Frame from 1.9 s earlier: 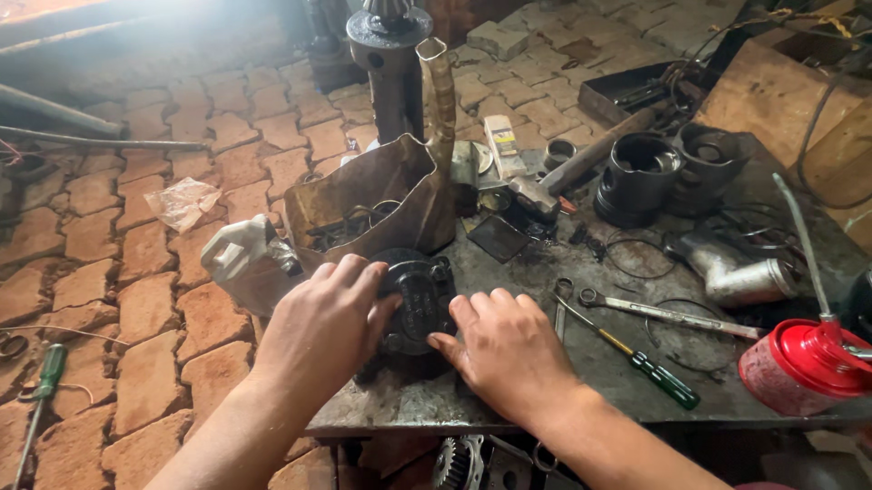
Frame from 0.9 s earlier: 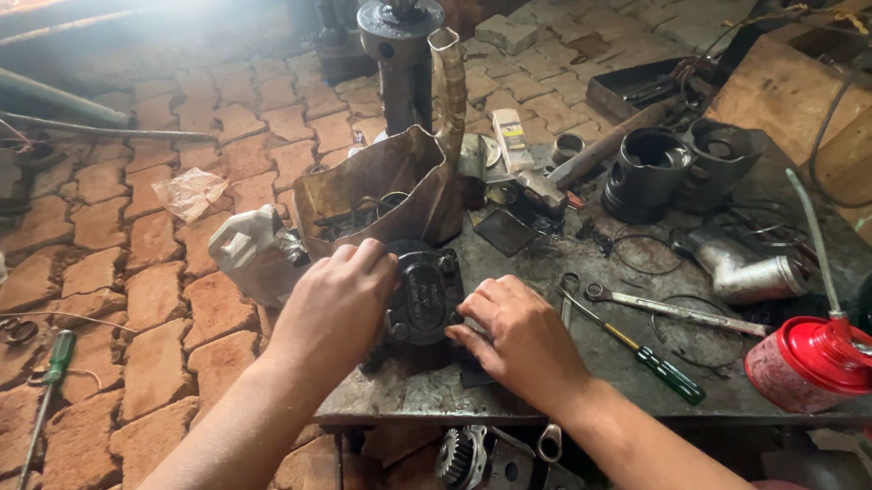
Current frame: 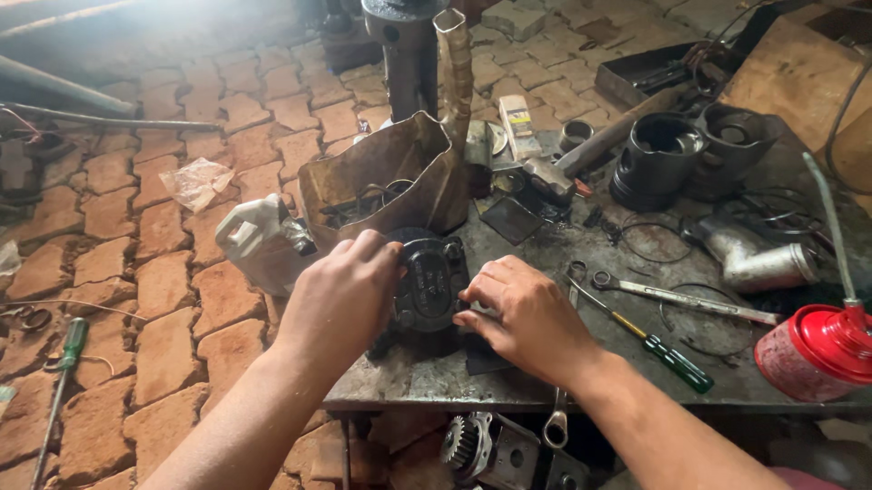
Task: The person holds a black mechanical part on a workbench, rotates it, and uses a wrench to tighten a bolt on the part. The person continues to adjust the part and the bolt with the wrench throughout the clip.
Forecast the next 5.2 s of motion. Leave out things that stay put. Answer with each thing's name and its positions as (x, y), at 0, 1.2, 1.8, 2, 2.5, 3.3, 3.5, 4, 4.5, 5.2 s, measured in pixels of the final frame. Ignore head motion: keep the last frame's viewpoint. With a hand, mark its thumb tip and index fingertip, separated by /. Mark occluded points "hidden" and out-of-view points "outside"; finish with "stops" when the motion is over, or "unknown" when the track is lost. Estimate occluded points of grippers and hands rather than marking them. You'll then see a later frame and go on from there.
left hand: (397, 278)/(394, 248) (403, 270)/(387, 251) (389, 276)/(392, 237) (394, 289)/(379, 270) (412, 343)/(390, 316) (415, 337)/(391, 311) (420, 332)/(386, 317) (411, 334)/(399, 316) (401, 271)/(375, 243) (398, 278)/(386, 260)

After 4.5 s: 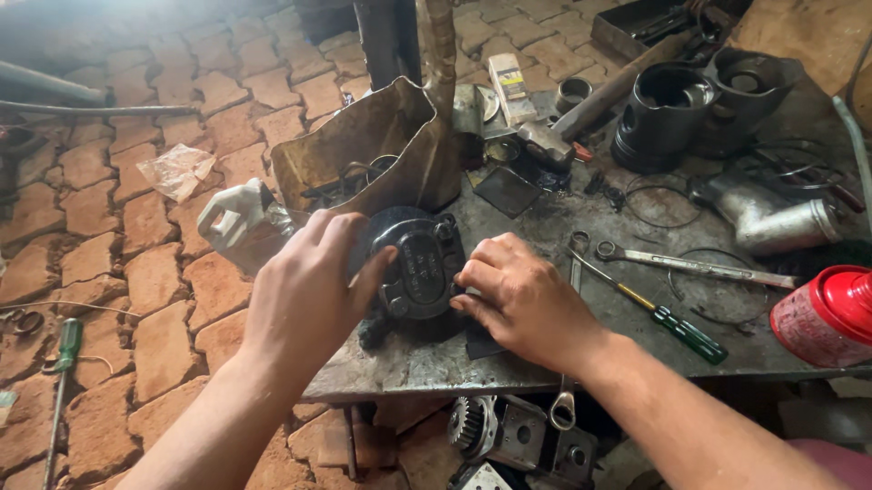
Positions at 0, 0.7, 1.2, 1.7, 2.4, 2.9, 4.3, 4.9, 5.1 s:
left hand: (389, 254)/(358, 226) (386, 262)/(372, 244) (379, 261)/(388, 233) (379, 257)/(385, 232) (394, 252)/(375, 249) (391, 254)/(378, 247) (393, 330)/(393, 302) (407, 325)/(382, 311) (414, 324)/(381, 314)
right hand: (457, 308)/(469, 289) (455, 308)/(455, 283) (452, 306)/(469, 287) (462, 308)/(464, 284) (461, 309)/(454, 283) (459, 306)/(464, 285) (439, 242)/(444, 223) (434, 241)/(452, 217) (429, 236)/(455, 223)

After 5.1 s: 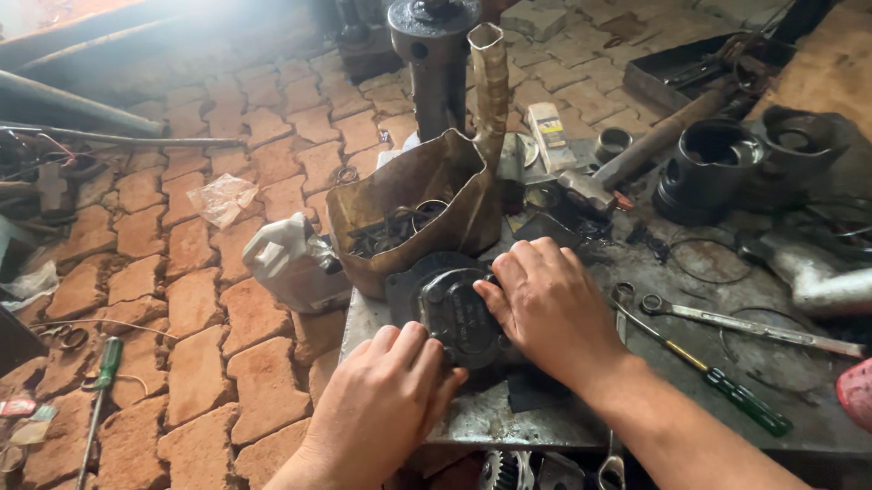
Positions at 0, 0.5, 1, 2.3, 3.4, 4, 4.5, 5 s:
left hand: (459, 376)/(426, 364) (445, 378)/(440, 358) (458, 380)/(439, 356) (452, 380)/(437, 354) (448, 376)/(435, 359) (433, 393)/(432, 363) (457, 365)/(435, 358) (455, 373)/(433, 351)
right hand: (476, 287)/(501, 275) (467, 271)/(501, 279) (472, 288)/(504, 281) (465, 277)/(501, 287) (477, 283)/(504, 279) (473, 284)/(500, 275) (471, 274)/(503, 280) (475, 286)/(500, 277)

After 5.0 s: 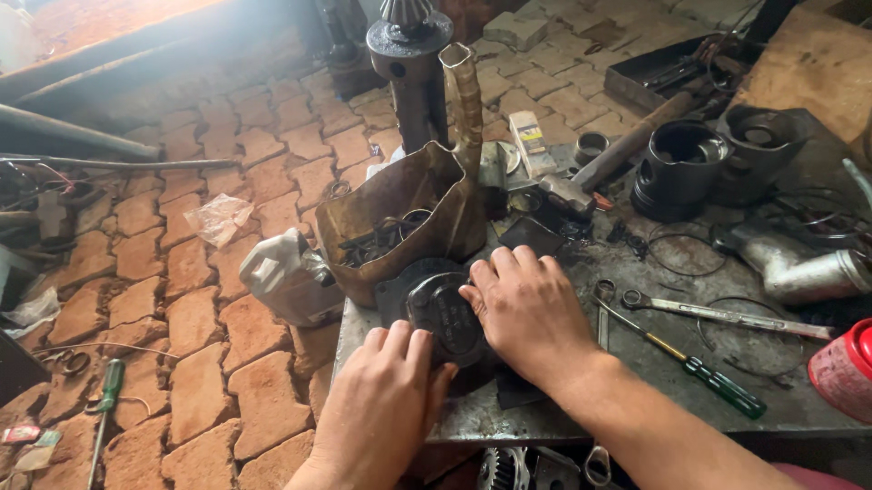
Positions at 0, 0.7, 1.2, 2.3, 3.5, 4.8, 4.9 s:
left hand: (444, 374)/(422, 354) (436, 373)/(422, 360) (439, 380)/(431, 348) (430, 386)/(429, 364) (451, 364)/(425, 367) stops

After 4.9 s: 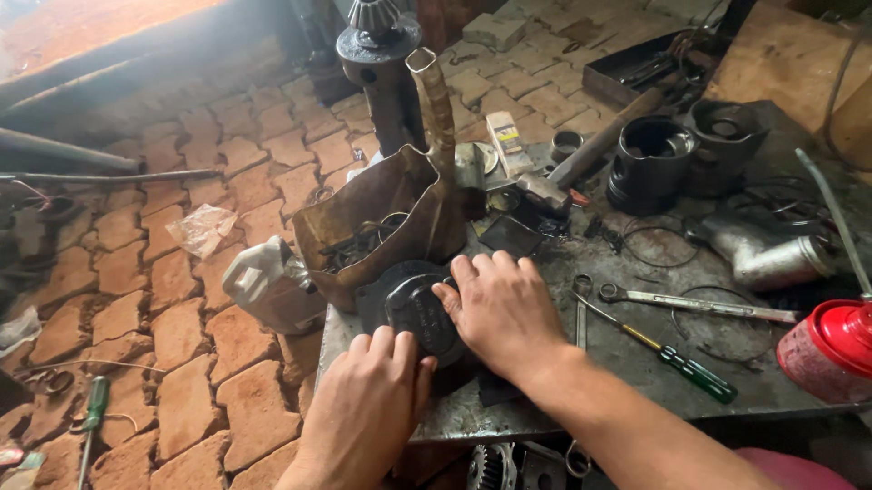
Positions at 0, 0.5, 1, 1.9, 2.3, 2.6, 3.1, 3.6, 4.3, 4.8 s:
long silver ring wrench: (580, 332) (580, 332) (580, 332) (580, 332) (580, 332) (562, 369) (567, 367) (599, 277) (545, 259) (490, 263)
left hand: (432, 364)/(407, 358) (417, 374)/(408, 362) (427, 363)/(402, 353) (409, 365)/(371, 347) (390, 354)/(360, 323) (400, 333)/(373, 329) (374, 335)/(348, 312) (398, 381)/(361, 304) (426, 372)/(374, 295) (417, 361)/(388, 312)
right hand: (435, 286)/(464, 280) (438, 282)/(466, 287) (435, 287)/(463, 282) (497, 277)/(525, 282) (565, 367)/(586, 334) (558, 384)/(572, 362) (582, 468)/(564, 408) (651, 265)/(655, 248) (661, 163)/(634, 185) (583, 182)/(562, 199)

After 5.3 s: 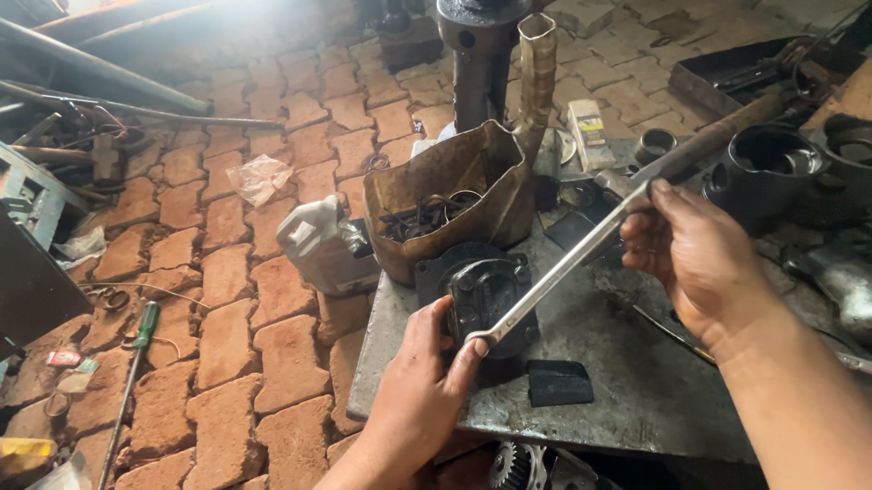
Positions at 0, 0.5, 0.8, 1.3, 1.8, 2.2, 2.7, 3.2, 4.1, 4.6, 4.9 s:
long silver ring wrench: (565, 267) (534, 242) (555, 265) (581, 324) (564, 393) (506, 396) (485, 388) (626, 341) (556, 305) (628, 334) (624, 341)
left hand: (481, 344)/(448, 297) (479, 341)/(446, 300) (479, 342)/(446, 299) (478, 340)/(447, 296) (478, 337)/(448, 298) (481, 333)/(449, 295) (484, 335)/(449, 292) (498, 327)/(455, 259) (501, 330)/(457, 261) (497, 326)/(458, 261) (524, 356)/(457, 259)
right hand: (663, 187)/(636, 199) (602, 142)/(588, 152) (647, 181)/(631, 194) (680, 311)/(706, 301) (649, 459)/(667, 447) (538, 467)/(527, 481) (491, 383)/(469, 407) (562, 282)/(585, 316) (550, 296)/(549, 269) (550, 291)/(549, 262) (551, 297)/(545, 270)

